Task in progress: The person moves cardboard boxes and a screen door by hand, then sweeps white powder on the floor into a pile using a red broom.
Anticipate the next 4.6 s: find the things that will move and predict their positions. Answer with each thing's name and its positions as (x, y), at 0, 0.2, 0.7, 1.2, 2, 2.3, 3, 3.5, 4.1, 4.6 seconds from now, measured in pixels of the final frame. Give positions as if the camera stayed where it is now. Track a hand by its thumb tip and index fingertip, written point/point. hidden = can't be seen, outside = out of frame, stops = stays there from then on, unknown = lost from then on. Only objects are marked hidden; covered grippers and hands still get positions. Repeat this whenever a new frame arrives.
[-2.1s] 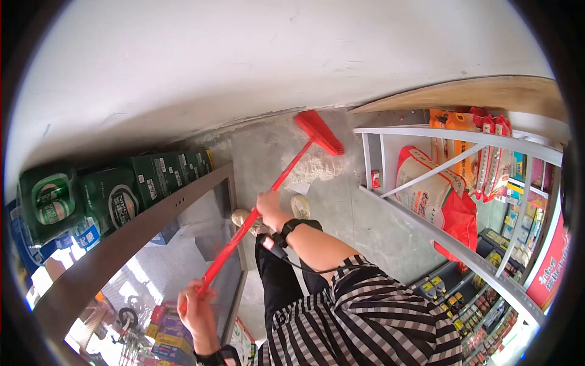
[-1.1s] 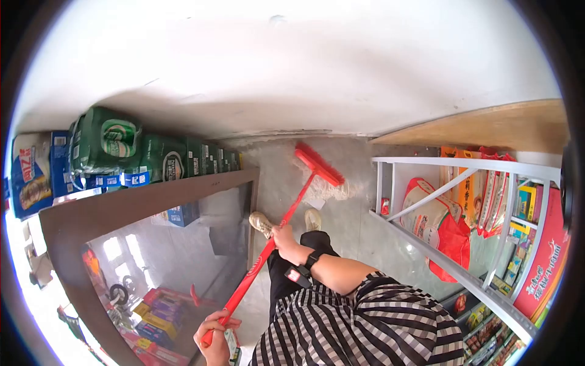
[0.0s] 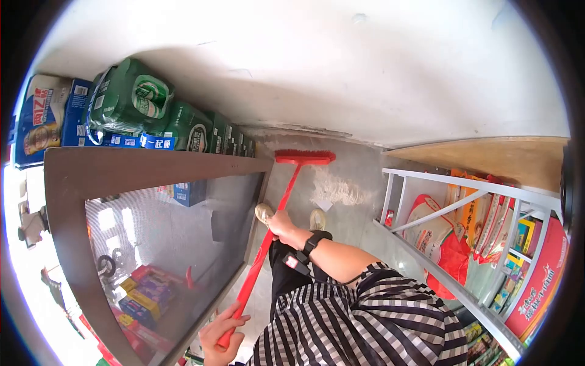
red broom: (282, 205) (274, 191) (293, 210) (294, 208) (320, 217) (372, 202) (414, 194) (448, 191) (446, 175) (455, 171)
left hand: (245, 333)/(247, 321) (252, 318)/(253, 307) (248, 340)/(251, 327) (248, 319)/(251, 309) (268, 327)/(272, 319) (324, 291)/(331, 280) (357, 278)/(377, 271) (436, 251)/(453, 245) unknown
right hand: (268, 217)/(268, 222) (260, 208)/(263, 212) (275, 221)/(275, 226) (274, 218)/(277, 221) (296, 226)/(299, 228) (346, 203)/(346, 208) (372, 189)/(369, 190) (411, 179)/(410, 182) (441, 167)/(441, 169) (446, 163)/(445, 165)

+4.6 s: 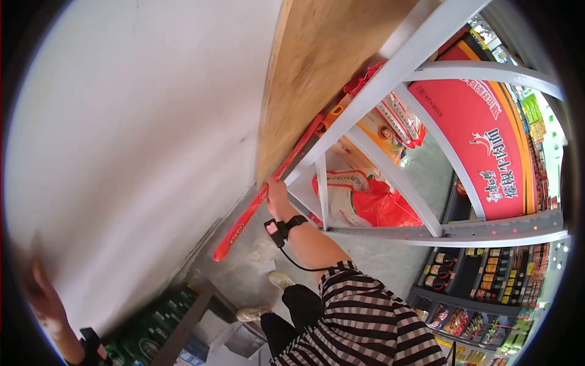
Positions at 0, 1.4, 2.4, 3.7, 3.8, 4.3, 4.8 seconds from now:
red broom: (281, 171) (272, 189) (259, 231) (252, 235) (248, 244) (233, 290) (225, 290)
right hand: (266, 179)/(266, 183) (260, 202)/(259, 206) (249, 248)/(250, 251) (244, 242)/(246, 245) (239, 255)/(242, 258) (222, 299)/(221, 304) (212, 278)/(213, 282)

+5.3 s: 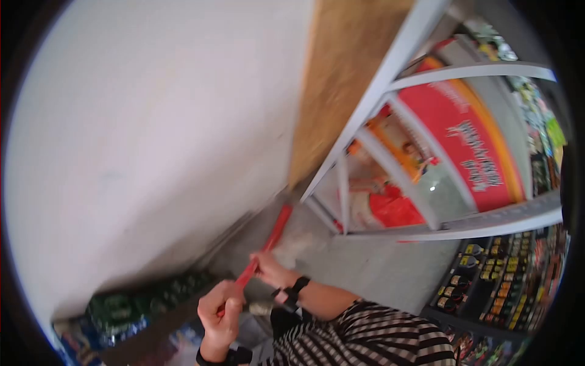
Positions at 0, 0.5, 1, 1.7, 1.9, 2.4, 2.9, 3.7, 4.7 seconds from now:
red broom: (260, 257) (288, 245) (294, 232) (298, 235) (294, 242) (284, 246) (266, 246) (253, 267) (253, 287)
left hand: (242, 291)/(241, 302) (339, 290)/(325, 294) (343, 275)/(330, 278) (367, 270)/(360, 271) (356, 290)/(345, 289) (256, 312)/(265, 300) (234, 305)/(232, 296) (233, 336)/(230, 325) (236, 364)/(231, 354)
right hand: (252, 255)/(255, 258) (288, 249)/(289, 252) (289, 237)/(291, 240) (298, 242)/(299, 246) (294, 249)/(295, 254) (279, 254)/(280, 257) (259, 251)/(260, 252) (251, 277)/(252, 279) (251, 297)/(252, 300)

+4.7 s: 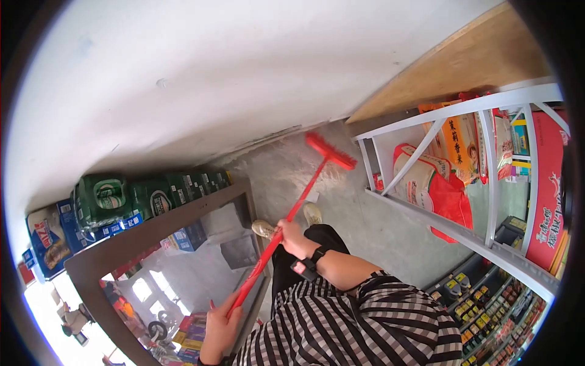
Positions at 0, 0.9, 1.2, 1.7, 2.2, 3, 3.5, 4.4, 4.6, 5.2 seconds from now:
red broom: (292, 213) (277, 222) (275, 215) (303, 199) (280, 220) (272, 202) (284, 202) (249, 219) (260, 229) (260, 237)
left hand: (241, 306)/(238, 292) (234, 321)/(231, 307) (244, 301)/(239, 288) (259, 273)/(254, 270) (244, 303)/(238, 305) (230, 271)/(228, 274) (233, 262)/(228, 263) (236, 316)/(235, 317) (242, 326)/(242, 331) (245, 337)/(249, 337)
right hand: (278, 222)/(278, 225) (265, 234)/(266, 237) (267, 222)/(268, 224) (292, 205)/(292, 207) (269, 230)/(269, 233) (260, 216)/(259, 219) (275, 212)/(275, 214) (242, 244)/(246, 248) (251, 256)/(255, 259) (253, 261)/(257, 262)

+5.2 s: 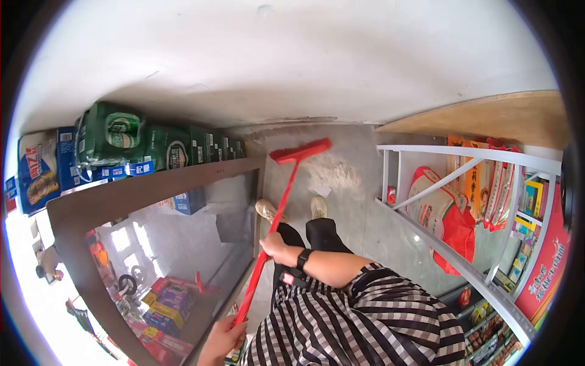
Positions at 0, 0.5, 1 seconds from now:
red broom: (277, 220) (268, 202) (330, 206)
left hand: (245, 326)/(247, 327) (267, 289)/(274, 284) (166, 307)/(147, 295)
right hand: (257, 243)/(261, 244) (250, 215)/(254, 216) (368, 250)/(364, 236)

